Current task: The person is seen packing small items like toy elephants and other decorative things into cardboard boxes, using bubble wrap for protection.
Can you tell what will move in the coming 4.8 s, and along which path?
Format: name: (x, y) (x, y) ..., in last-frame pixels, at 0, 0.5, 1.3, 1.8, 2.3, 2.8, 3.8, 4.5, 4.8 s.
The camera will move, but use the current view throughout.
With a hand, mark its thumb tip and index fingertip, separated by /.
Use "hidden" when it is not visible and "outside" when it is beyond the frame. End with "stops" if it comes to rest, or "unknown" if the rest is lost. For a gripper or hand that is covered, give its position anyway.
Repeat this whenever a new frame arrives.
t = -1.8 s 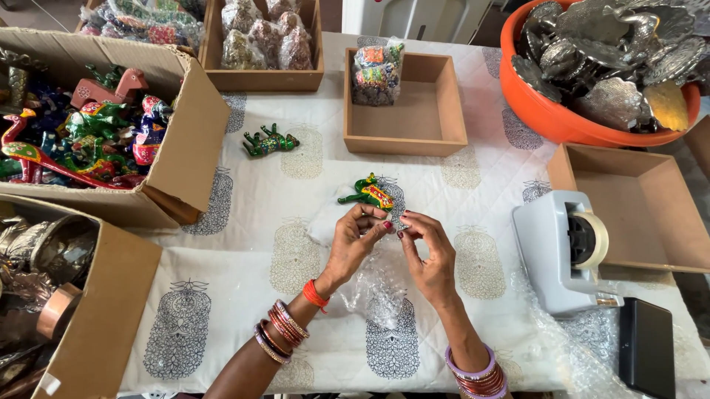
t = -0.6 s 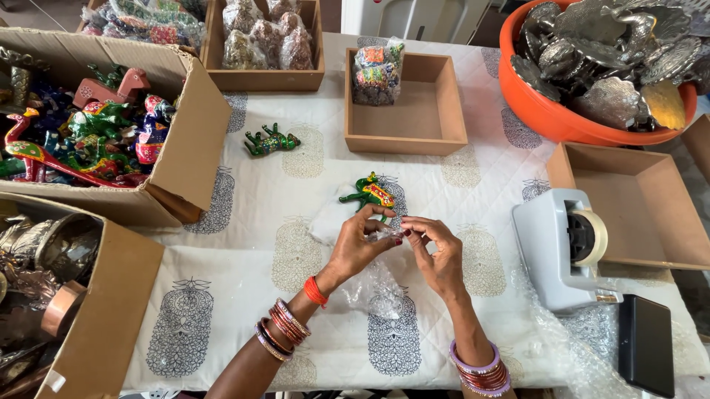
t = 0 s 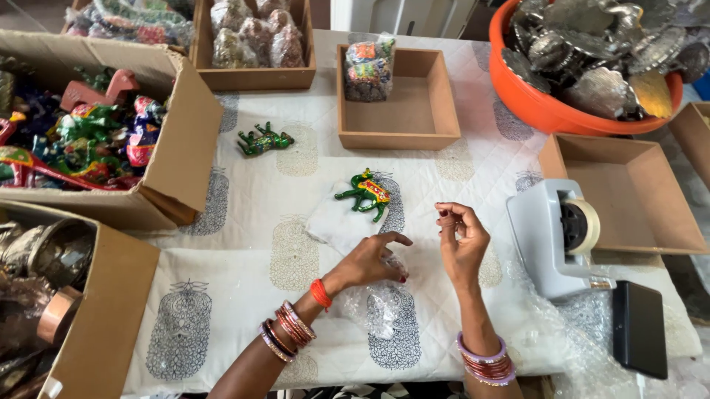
clear bubble wrap sheet: (374, 296) (375, 287) (372, 290) (372, 294) (373, 295) (381, 288) (413, 253) (404, 228) (391, 224)
left hand: (399, 281)/(406, 244) (398, 250)/(402, 239) (398, 252)/(402, 241) (397, 253)/(401, 243) (397, 252)/(400, 243) (397, 243)/(400, 236) (404, 245)/(392, 206) (386, 226)/(382, 210) (376, 250)/(387, 227)
right hand: (441, 219)/(438, 210) (527, 307)/(519, 301) (549, 336)/(548, 323) (544, 330)/(541, 317) (545, 362)/(541, 346) (566, 369)/(569, 335) (429, 204)/(427, 200) (434, 176)/(431, 182) (430, 184)/(428, 187)

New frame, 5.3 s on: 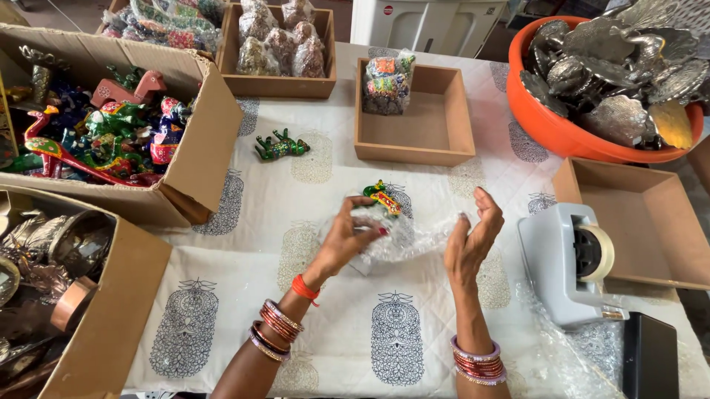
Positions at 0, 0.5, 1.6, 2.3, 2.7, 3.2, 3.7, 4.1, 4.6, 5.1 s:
clear bubble wrap sheet: (405, 238) (365, 252) (388, 274) (394, 267) (389, 264) (395, 260) (389, 279) (394, 279) (394, 282) (383, 305)
left hand: (377, 228)/(366, 203) (380, 242)/(368, 208) (391, 243)/(388, 237) (391, 241)/(390, 236) (387, 238)/(389, 227) (392, 244)/(395, 232) (393, 242)/(395, 238) (388, 235)/(388, 233) (392, 240)/(392, 235) (385, 233)/(390, 249)
right hand: (461, 217)/(475, 196) (484, 214)/(492, 201) (421, 226)/(414, 206) (438, 227)/(420, 234) (398, 248)/(400, 235) (411, 232)/(414, 230) (426, 228)/(431, 224) (425, 227)/(430, 221) (401, 233)/(405, 224) (385, 250)/(383, 243)

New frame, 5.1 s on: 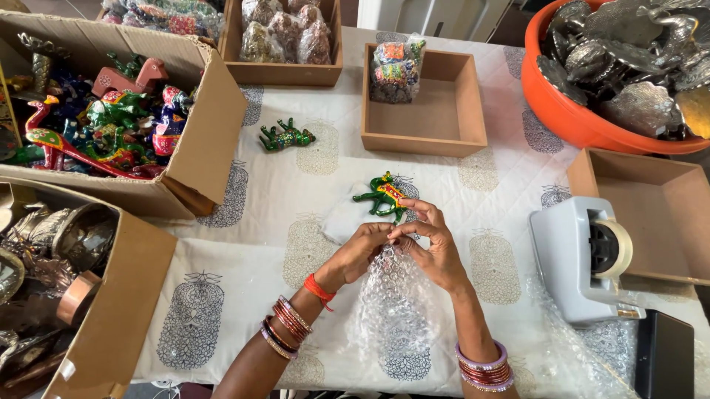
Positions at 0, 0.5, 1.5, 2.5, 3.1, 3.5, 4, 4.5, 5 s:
clear bubble wrap sheet: (390, 299) (393, 291) (388, 285) (394, 274) (402, 268) (385, 275) (392, 272) (385, 279) (387, 280)
left hand: (393, 226)/(398, 243) (378, 215)/(386, 222) (366, 205)/(371, 213) (407, 243)/(391, 205) (400, 252)/(407, 211) (392, 233)/(394, 211) (390, 219)/(389, 206) (403, 229)/(400, 225) (409, 236)/(405, 223)
right hand: (393, 244)/(391, 236) (386, 255)/(380, 247) (382, 258)/(372, 256) (429, 216)/(428, 216) (470, 209)/(471, 206) (452, 225)/(456, 183) (413, 234)/(452, 179) (417, 228)/(447, 182) (421, 227)/(451, 181)

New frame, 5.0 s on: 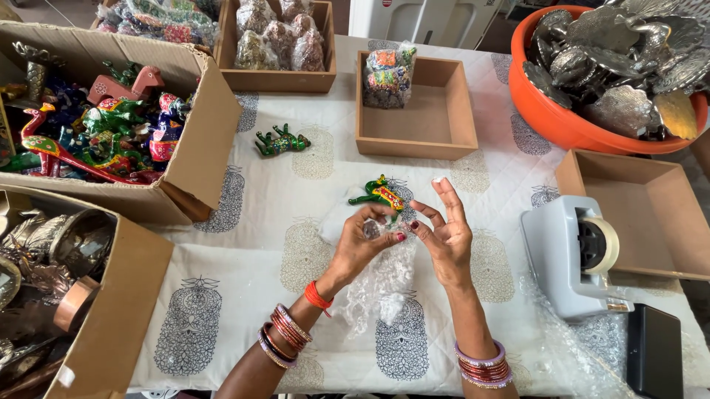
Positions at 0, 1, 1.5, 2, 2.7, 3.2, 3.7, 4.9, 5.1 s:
clear bubble wrap sheet: (380, 279) (386, 278) (382, 279) (377, 280) (386, 285) (388, 285) (390, 310) (381, 313) (382, 313)
left hand: (402, 235)/(397, 223) (400, 241)/(385, 218) (389, 238)/(394, 221) (393, 233)/(396, 228) (388, 228)/(395, 229) (388, 225)/(392, 227) (394, 235)/(399, 234) (389, 233)/(390, 239) (390, 233)/(389, 241)
right hand: (413, 226)/(442, 181) (446, 260)/(437, 187) (427, 234)/(465, 183) (413, 234)/(454, 193) (415, 232)/(444, 189) (408, 235)/(435, 188) (412, 233)/(440, 188) (401, 242)/(425, 193) (402, 246)/(421, 195)

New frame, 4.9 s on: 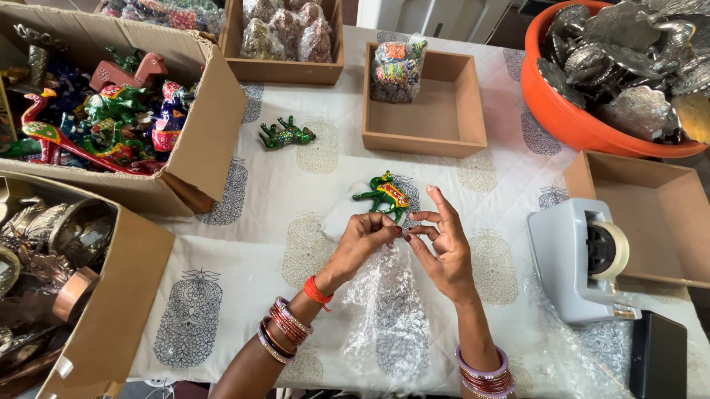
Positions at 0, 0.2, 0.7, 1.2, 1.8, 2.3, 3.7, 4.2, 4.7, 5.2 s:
clear bubble wrap sheet: (385, 310) (386, 310) (392, 305) (383, 275) (380, 274) (377, 272) (381, 275) (383, 271) (377, 264) (388, 268)
left hand: (395, 229)/(395, 235) (395, 230)/(395, 237) (393, 227)/(398, 234) (379, 211)/(385, 216) (389, 222)/(393, 222) (386, 220)/(390, 221) (386, 221)/(389, 222) (383, 215)/(386, 214) (384, 205)/(389, 206) (380, 206)/(380, 188)
right hand: (408, 239)/(433, 191) (408, 243)/(430, 193) (407, 245)/(432, 195) (423, 250)/(454, 200) (547, 354)/(553, 285) (569, 375)/(570, 317) (556, 372)/(561, 359) (572, 373)/(564, 353) (491, 296)/(518, 249) (386, 235)/(399, 202)

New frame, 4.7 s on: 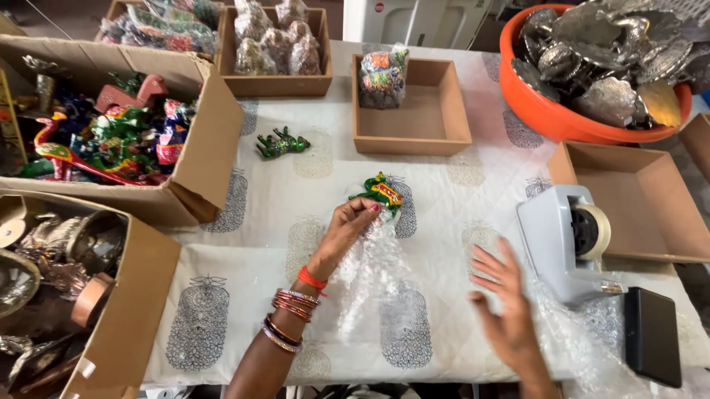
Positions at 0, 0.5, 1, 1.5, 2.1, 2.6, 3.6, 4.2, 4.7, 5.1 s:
clear bubble wrap sheet: (371, 266) (381, 268) (384, 257) (384, 258) (393, 249) (389, 253) (395, 250) (410, 237) (420, 215) (407, 242)
green camel figurine with red and yellow saddle: (382, 194) (382, 194) (382, 194) (382, 194) (382, 194) (382, 194) (382, 194) (373, 199) (374, 207) (392, 238)
left hand: (375, 209)/(380, 209) (370, 209)/(369, 192) (358, 215)/(360, 209) (355, 199)/(355, 202) (359, 213)/(361, 205) (358, 213)/(361, 208) (363, 191)/(369, 192) (381, 218)/(374, 185) (372, 214)/(379, 190) (401, 249)/(409, 231)
right hand: (479, 288)/(501, 242) (377, 237)/(389, 205) (397, 211)/(396, 198) (403, 215)/(406, 199) (414, 216)/(418, 202) (415, 220)/(421, 209) (421, 219)/(417, 213) (415, 212)/(433, 187) (444, 206)/(455, 181) (426, 222)/(429, 195)

